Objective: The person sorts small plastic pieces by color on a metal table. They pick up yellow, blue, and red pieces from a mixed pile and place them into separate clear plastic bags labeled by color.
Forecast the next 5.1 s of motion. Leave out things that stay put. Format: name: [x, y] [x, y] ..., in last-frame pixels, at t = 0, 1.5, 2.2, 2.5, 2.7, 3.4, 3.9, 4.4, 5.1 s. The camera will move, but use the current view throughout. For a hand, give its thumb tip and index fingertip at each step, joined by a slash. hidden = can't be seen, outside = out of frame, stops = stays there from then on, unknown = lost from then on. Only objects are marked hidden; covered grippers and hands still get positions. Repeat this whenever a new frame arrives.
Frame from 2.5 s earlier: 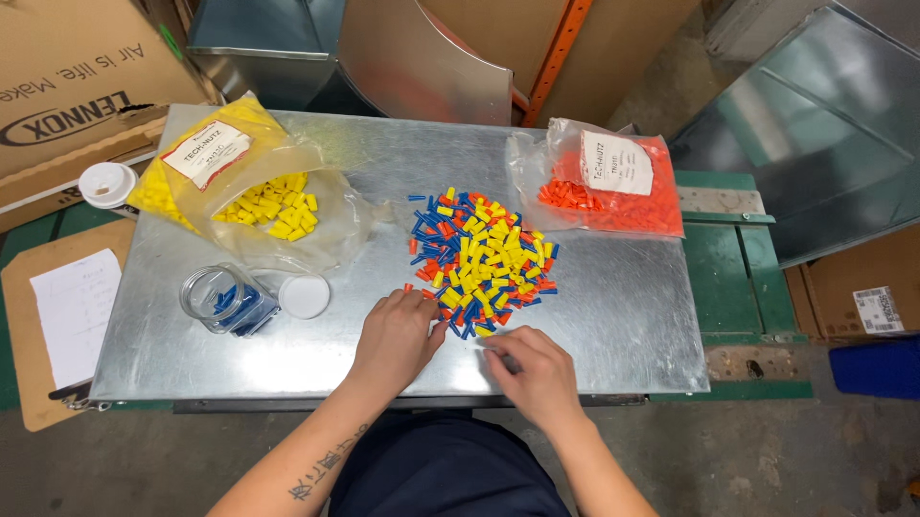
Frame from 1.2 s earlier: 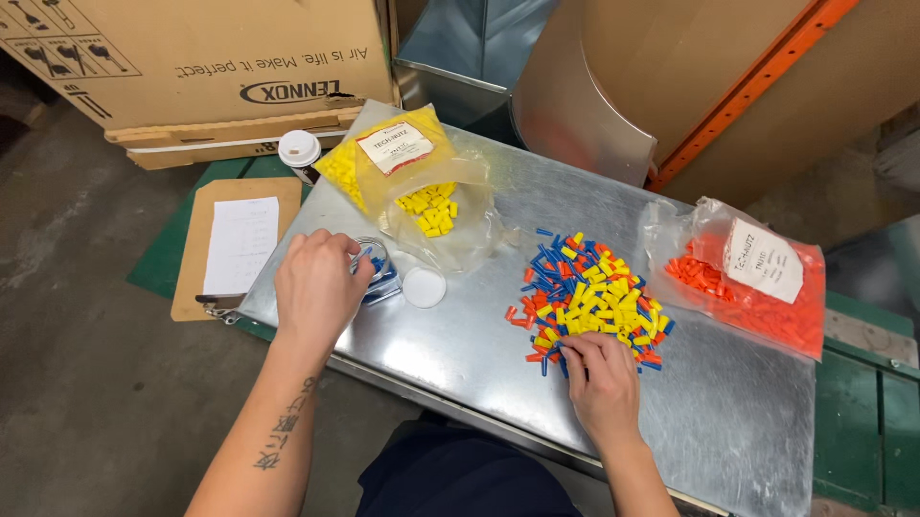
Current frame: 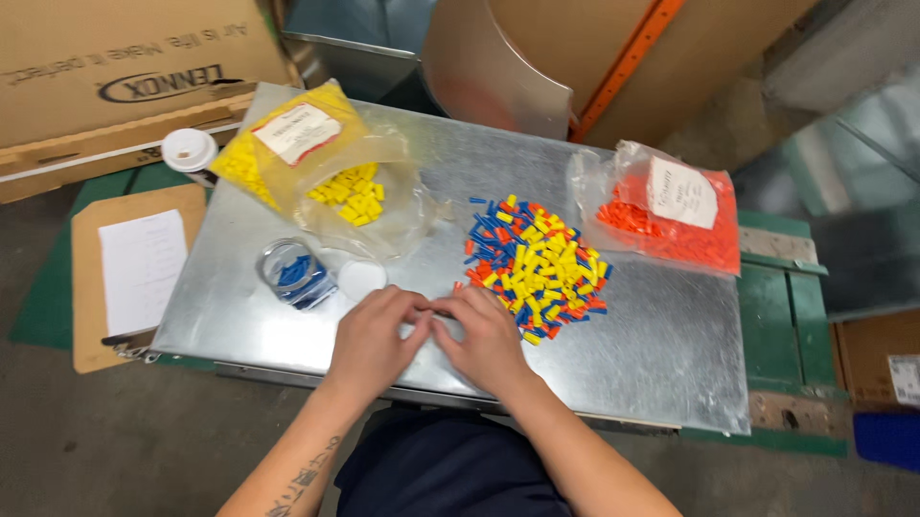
blue wire connector: hidden hidden [384, 287] [327, 275] [289, 266] hidden hidden hidden hidden
red wire connector: hidden hidden hidden hidden hidden [481, 334] [565, 248] hidden hidden
left hand: [426, 316]/[427, 310] [358, 257]/[354, 256] [274, 286]/[274, 285] [259, 351]/[261, 350] [287, 355]/[284, 351] [482, 342]/[482, 331] [569, 257]/[565, 247] [611, 215]/[613, 207] [491, 327]/[489, 320]
right hand: [429, 320]/[429, 306] [519, 339]/[523, 329] [392, 292]/[396, 285] [282, 262]/[285, 262] [291, 274]/[286, 261] [547, 347]/[548, 342] [567, 336]/[562, 329] [570, 331]/[571, 326] [552, 337]/[555, 330]

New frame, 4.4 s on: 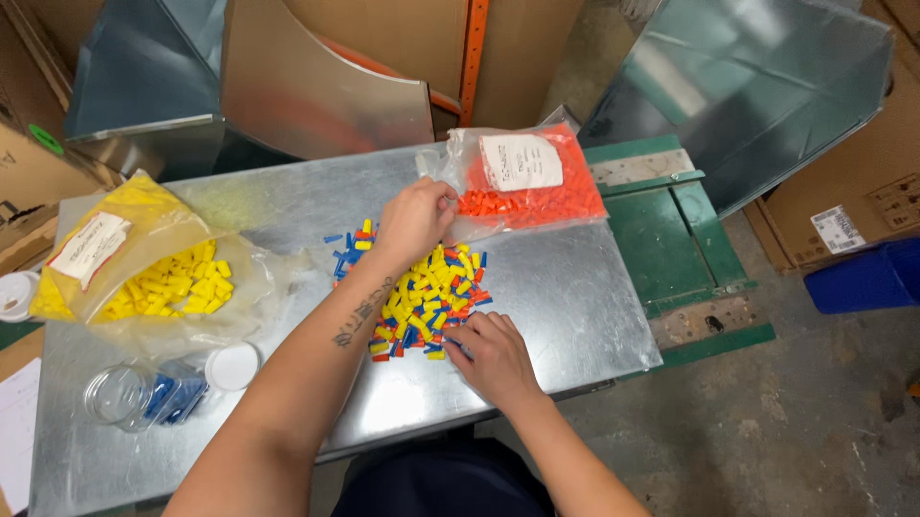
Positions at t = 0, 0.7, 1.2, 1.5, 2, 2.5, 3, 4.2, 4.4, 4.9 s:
red wire connector: hidden hidden [466, 252] [481, 206] hidden hidden hidden hidden hidden hidden
red wire connector: hidden hidden [380, 362] [381, 361] [396, 300] hidden hidden hidden hidden hidden
red wire connector: hidden hidden [461, 345] [461, 345] [469, 346] [490, 352] [500, 219] hidden hidden hidden
yellow wire connector: hidden hidden hidden hidden hidden hidden hidden [323, 273] [220, 270] hidden
left hand: [453, 212]/[453, 203] [369, 369]/[366, 363] [378, 367]/[369, 362] [383, 370]/[378, 360] [397, 308]/[391, 302] [459, 208]/[453, 209] [339, 306]/[336, 304] [331, 273]/[324, 280] [228, 273]/[213, 273] [259, 296]/[248, 283]
right hand: [448, 342]/[447, 337] [434, 355]/[434, 347] [477, 261]/[492, 271] [474, 210]/[481, 200] [471, 353]/[477, 344] [488, 357]/[492, 353] [499, 227]/[504, 217] [507, 297]/[503, 290] [473, 294]/[466, 283] [411, 283]/[417, 267]

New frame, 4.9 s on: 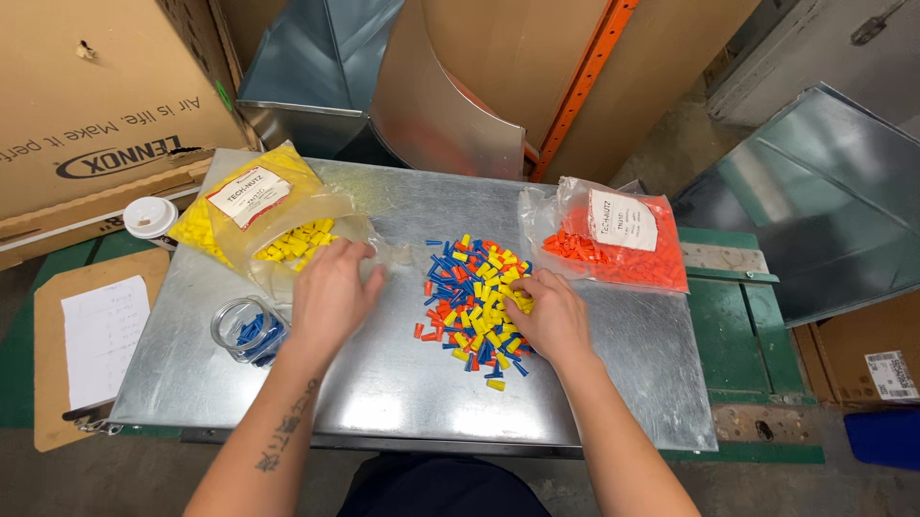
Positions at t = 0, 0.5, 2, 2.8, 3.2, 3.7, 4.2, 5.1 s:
yellow wire connector: [507, 292] [397, 266] hidden hidden hidden hidden hidden hidden
yellow wire connector: hidden hidden hidden [525, 309] [425, 271] [336, 270] hidden hidden
left hand: [380, 275]/[372, 261] [388, 343]/[388, 336] [463, 276]/[464, 265] [407, 294]/[403, 280] [416, 330]/[414, 319] [390, 357]/[388, 347] [470, 304]/[475, 283] [475, 293]/[472, 279]
right hand: [508, 302]/[515, 289] [398, 272]/[402, 263] [545, 338]/[547, 323] [529, 320]/[526, 307] [429, 280]/[427, 267] [348, 287]/[337, 274] [523, 328]/[523, 310] [554, 349]/[553, 334]

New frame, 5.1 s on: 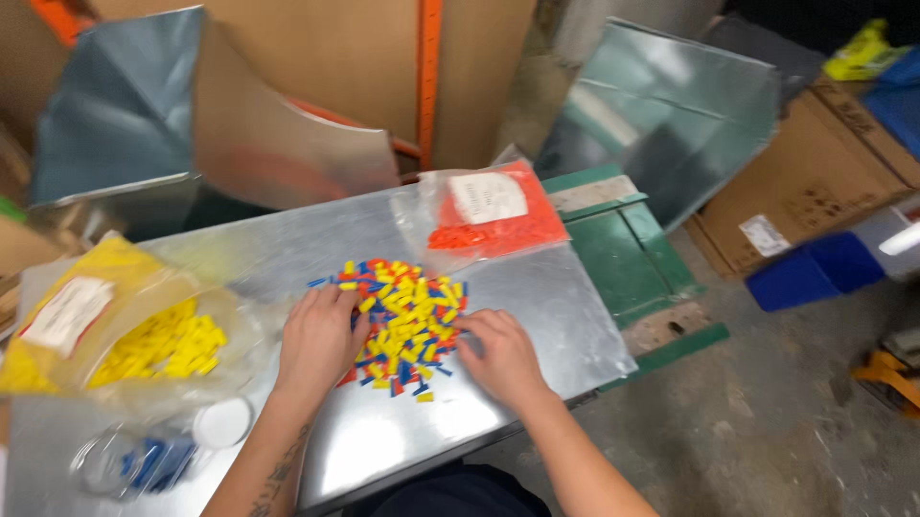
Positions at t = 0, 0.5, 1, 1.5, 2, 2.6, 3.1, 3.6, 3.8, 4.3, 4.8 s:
yellow wire connector: [365, 304] [229, 334] [216, 340] [216, 340] hidden hidden hidden hidden hidden hidden hidden
yellow wire connector: hidden hidden hidden [369, 335] [241, 332] hidden hidden hidden hidden hidden hidden
red wire connector: hidden [329, 378] [329, 378] [329, 378] [329, 378] [328, 379] [317, 382] [302, 382] [332, 352] hidden hidden
red wire connector: hidden [343, 380] [343, 380] [343, 380] [343, 380] [343, 380] [345, 382] [385, 301] [449, 238] hidden hidden
left hand: [365, 318]/[357, 306] [237, 345]/[218, 329] [372, 339]/[369, 327] [372, 348]/[364, 329] [250, 341]/[245, 328] [328, 391]/[316, 382] [313, 392]/[304, 391] [299, 394]/[292, 392] [329, 366]/[319, 364] [427, 249]/[422, 242] [448, 337]/[448, 321]
right hand: [460, 342]/[454, 328] [443, 319]/[436, 307] [432, 312]/[425, 299] [389, 334]/[387, 326] [407, 340]/[401, 325] [450, 341]/[446, 330] [341, 391]/[336, 377] [375, 305]/[378, 301] [445, 244]/[448, 238] [484, 305]/[481, 292] [467, 330]/[461, 315]

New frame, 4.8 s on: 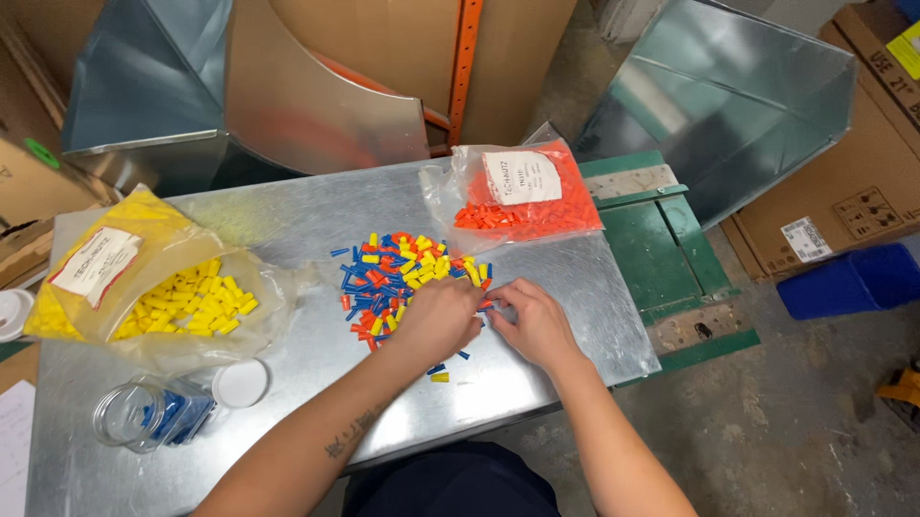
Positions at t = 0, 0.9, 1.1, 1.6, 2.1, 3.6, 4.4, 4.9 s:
red wire connector: [483, 304] [475, 213] [468, 207] hidden hidden hidden hidden hidden
red wire connector: hidden [513, 296] [522, 267] hidden hidden hidden hidden hidden
yellow wire connector: [440, 376] [440, 376] [440, 376] [440, 376] [440, 376] [254, 295] hidden hidden
left hand: [473, 322]/[475, 306] [480, 222]/[469, 217] [474, 214]/[468, 214] [443, 237]/[440, 240] [446, 350]/[441, 344] [246, 309]/[239, 301] [360, 383]/[355, 366] [374, 365]/[374, 362]
right hand: [493, 317]/[488, 301] [517, 308]/[521, 295] [526, 280]/[530, 269] [509, 265]/[512, 250] [489, 317]/[485, 301] [417, 331]/[417, 321] [320, 302]/[310, 293] [429, 368]/[424, 362]

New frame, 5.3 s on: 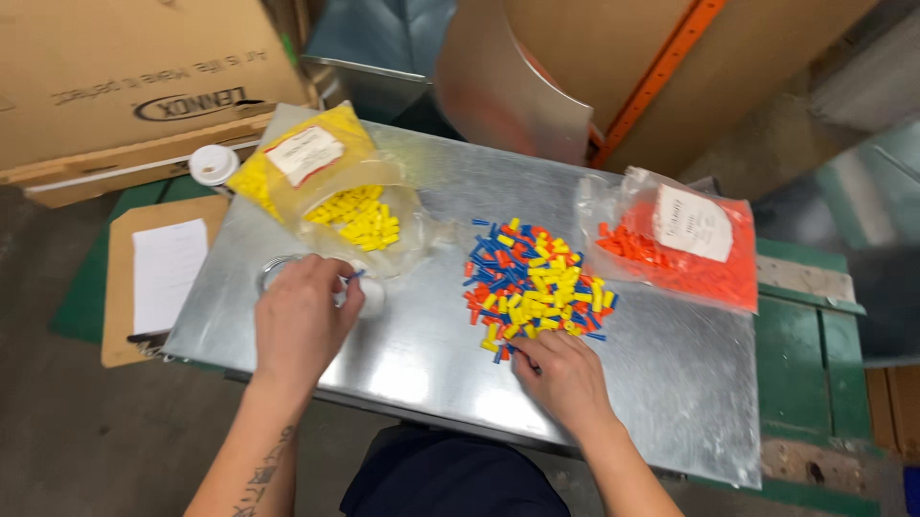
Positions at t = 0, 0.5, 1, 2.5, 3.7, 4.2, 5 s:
blue wire connector: [356, 274] [268, 295] hidden hidden hidden hidden hidden
blue wire connector: [510, 348] [500, 343] [266, 296] hidden hidden hidden hidden
blue wire connector: hidden hidden hidden hidden [484, 256] [321, 273] hidden
left hand: [354, 283]/[347, 279] [282, 278]/[279, 272] [364, 337]/[353, 352] [484, 276]/[483, 264] [481, 270]/[471, 263] [320, 280]/[315, 274] [278, 277]/[267, 284]
right hand: [521, 352]/[513, 343] [504, 351]/[504, 341] [271, 292]/[272, 288] [571, 385]/[566, 379] [572, 392]/[569, 385] [499, 371]/[496, 367] [450, 359]/[447, 357]

